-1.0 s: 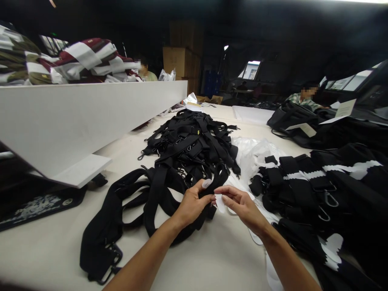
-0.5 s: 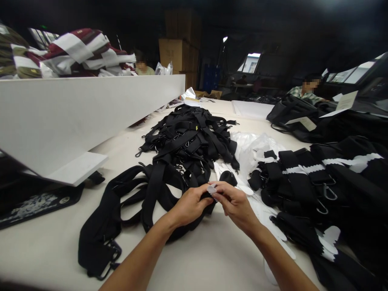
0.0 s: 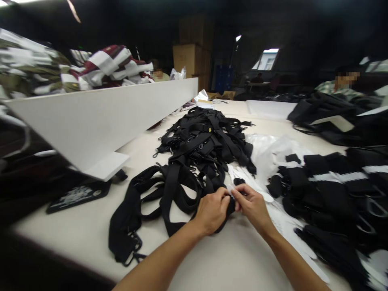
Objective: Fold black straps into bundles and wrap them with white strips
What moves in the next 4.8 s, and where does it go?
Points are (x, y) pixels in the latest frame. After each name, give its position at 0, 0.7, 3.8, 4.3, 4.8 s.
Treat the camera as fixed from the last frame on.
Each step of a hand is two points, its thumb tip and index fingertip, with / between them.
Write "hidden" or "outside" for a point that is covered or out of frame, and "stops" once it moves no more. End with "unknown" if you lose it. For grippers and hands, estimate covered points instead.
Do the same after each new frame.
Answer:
black strap: (226, 204) (218, 219) (251, 184) hidden hidden
white strip: (230, 191) (224, 195) (248, 181) hidden hidden
left hand: (228, 196)/(231, 197) (225, 190)/(223, 191) unknown
right hand: (232, 190)/(234, 195) (223, 194)/(228, 200) (263, 199)/(247, 188) unknown

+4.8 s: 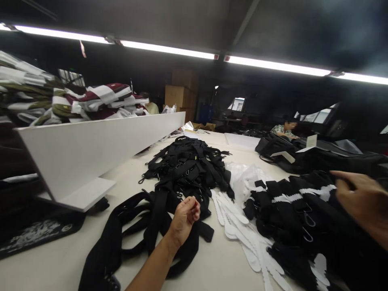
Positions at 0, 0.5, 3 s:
left hand: (196, 197)/(194, 204) (195, 196)/(195, 206) outside
right hand: (312, 177)/(302, 172) (210, 171)/(213, 170) unknown

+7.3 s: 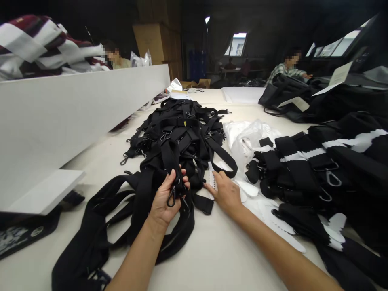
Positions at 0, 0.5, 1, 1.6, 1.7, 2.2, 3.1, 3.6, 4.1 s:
black strap: (173, 168) (184, 169) (185, 173) (186, 171) (187, 171) (188, 172) (223, 196) (199, 179) (232, 207)
white strip: hidden hidden hidden (234, 190) (235, 190) (238, 191) (209, 182) (230, 203) hidden
white strip: (212, 178) (214, 208) stops
left hand: (175, 171)/(179, 169) (188, 176)/(191, 176) (188, 176)/(191, 177) (189, 178)/(192, 180) (190, 179)/(193, 180) (193, 180)/(194, 181) (217, 207)/(218, 199) (201, 189)/(202, 181) (216, 222)/(210, 181)
right hand: (207, 183)/(211, 173) (220, 204)/(214, 203) (264, 256)/(264, 261) (238, 187)/(238, 188) (239, 187)/(239, 187) (242, 184)/(241, 192) (221, 193)/(225, 204) (226, 190)/(222, 182) unknown

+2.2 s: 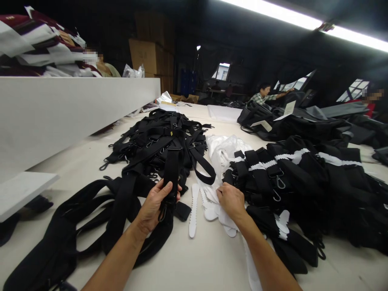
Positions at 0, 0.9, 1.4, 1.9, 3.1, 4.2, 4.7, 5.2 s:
black strap: (171, 176) (199, 196) (181, 182) (207, 206) (182, 206) (186, 224) (185, 223) (183, 218)
white strip: (215, 196) (189, 186) (205, 203) hidden (190, 198) (192, 204) (189, 204) (187, 205)
left hand: (175, 182)/(176, 184) (194, 205)/(195, 200) (181, 190)/(183, 185) (192, 218)/(190, 185) (189, 208)/(194, 203) (185, 207)/(194, 208) (186, 199)/(189, 202) (184, 197)/(184, 204)
right hand: (219, 189)/(218, 197) (198, 194)/(201, 205) (203, 191)/(200, 186) unknown

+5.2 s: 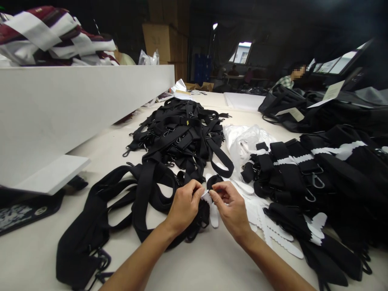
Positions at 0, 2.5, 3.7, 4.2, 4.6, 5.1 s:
black strap: (203, 209) outside hidden hidden hidden hidden
black strap: (220, 158) (220, 158) (216, 127) hidden hidden outside
left hand: (204, 187)/(203, 195) (197, 177)/(193, 182) (179, 168)/(182, 176) (191, 176)/(189, 174) (189, 177)/(189, 178) unknown
right hand: (211, 191)/(212, 193) outside (210, 98)/(212, 110) unknown

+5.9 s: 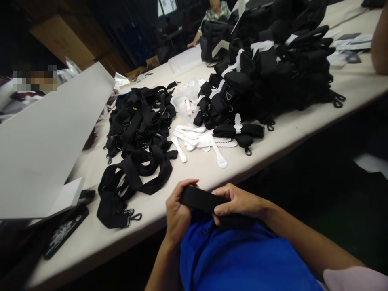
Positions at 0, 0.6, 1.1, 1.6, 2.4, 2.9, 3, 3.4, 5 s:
black strap: (203, 200) (197, 199) (168, 192) (174, 191) (175, 185) (172, 195) (172, 196) (201, 193) (190, 228)
left hand: (194, 193)/(197, 181) (184, 181)/(185, 175) (133, 181)/(131, 166) (160, 166)/(157, 158) (143, 152)/(147, 155) (153, 166)/(157, 163) (157, 170)/(161, 165) unknown
right hand: (216, 212)/(211, 211) (212, 219)/(202, 229) (211, 202)/(205, 212) (206, 207)/(201, 216) (212, 209)/(206, 198) (206, 220)/(196, 204) (205, 218)/(196, 205) (207, 189)/(207, 189) (198, 214)/(190, 195)

